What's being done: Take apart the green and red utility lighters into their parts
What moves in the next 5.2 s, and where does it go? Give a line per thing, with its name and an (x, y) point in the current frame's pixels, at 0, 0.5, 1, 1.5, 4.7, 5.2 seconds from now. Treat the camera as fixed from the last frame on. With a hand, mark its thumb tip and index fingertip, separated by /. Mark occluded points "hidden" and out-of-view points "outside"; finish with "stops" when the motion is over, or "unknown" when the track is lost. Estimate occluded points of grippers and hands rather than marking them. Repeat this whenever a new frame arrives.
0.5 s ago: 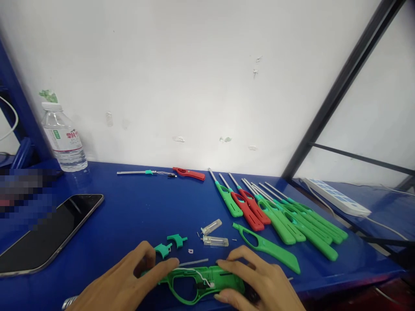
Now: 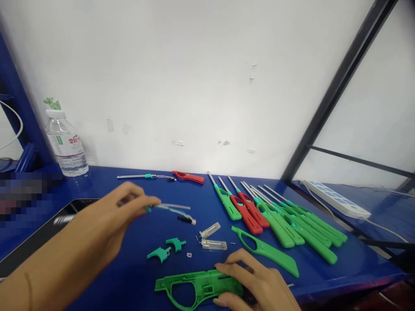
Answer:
metal nozzle tube with wires: hidden hidden (139, 185) (139, 184) hidden (143, 175)
green lighter body half-shell: (201, 285) (198, 228) (196, 194) stops
green lighter cover half-shell: (266, 250) (266, 250) (266, 250) (264, 248) (193, 193) (192, 192)

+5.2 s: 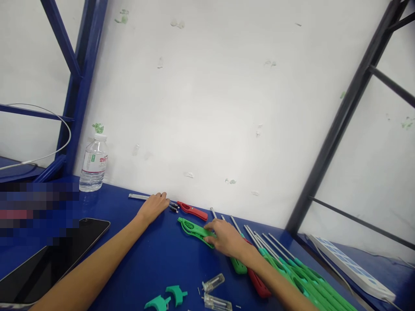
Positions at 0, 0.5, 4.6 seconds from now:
metal nozzle tube with wires: (149, 200) (146, 199) (162, 202)
green lighter cover half-shell: (197, 229) (198, 229) (192, 219)
left hand: (170, 210)/(171, 200) (169, 208)/(170, 200) (188, 169)/(196, 156)
right hand: (206, 240)/(203, 229) (205, 240)/(204, 230) (231, 192)/(238, 196)

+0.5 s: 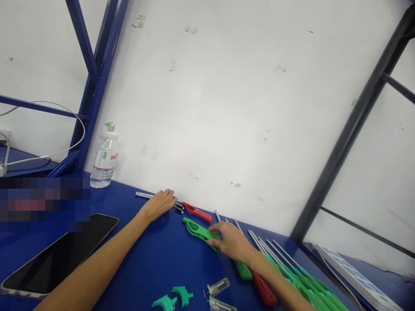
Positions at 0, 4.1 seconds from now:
metal nozzle tube with wires: (152, 198) (167, 202)
green lighter cover half-shell: (202, 232) (196, 221)
left hand: (174, 208)/(175, 200) (194, 170)/(202, 158)
right hand: (209, 243)/(208, 232) (235, 196)/(242, 200)

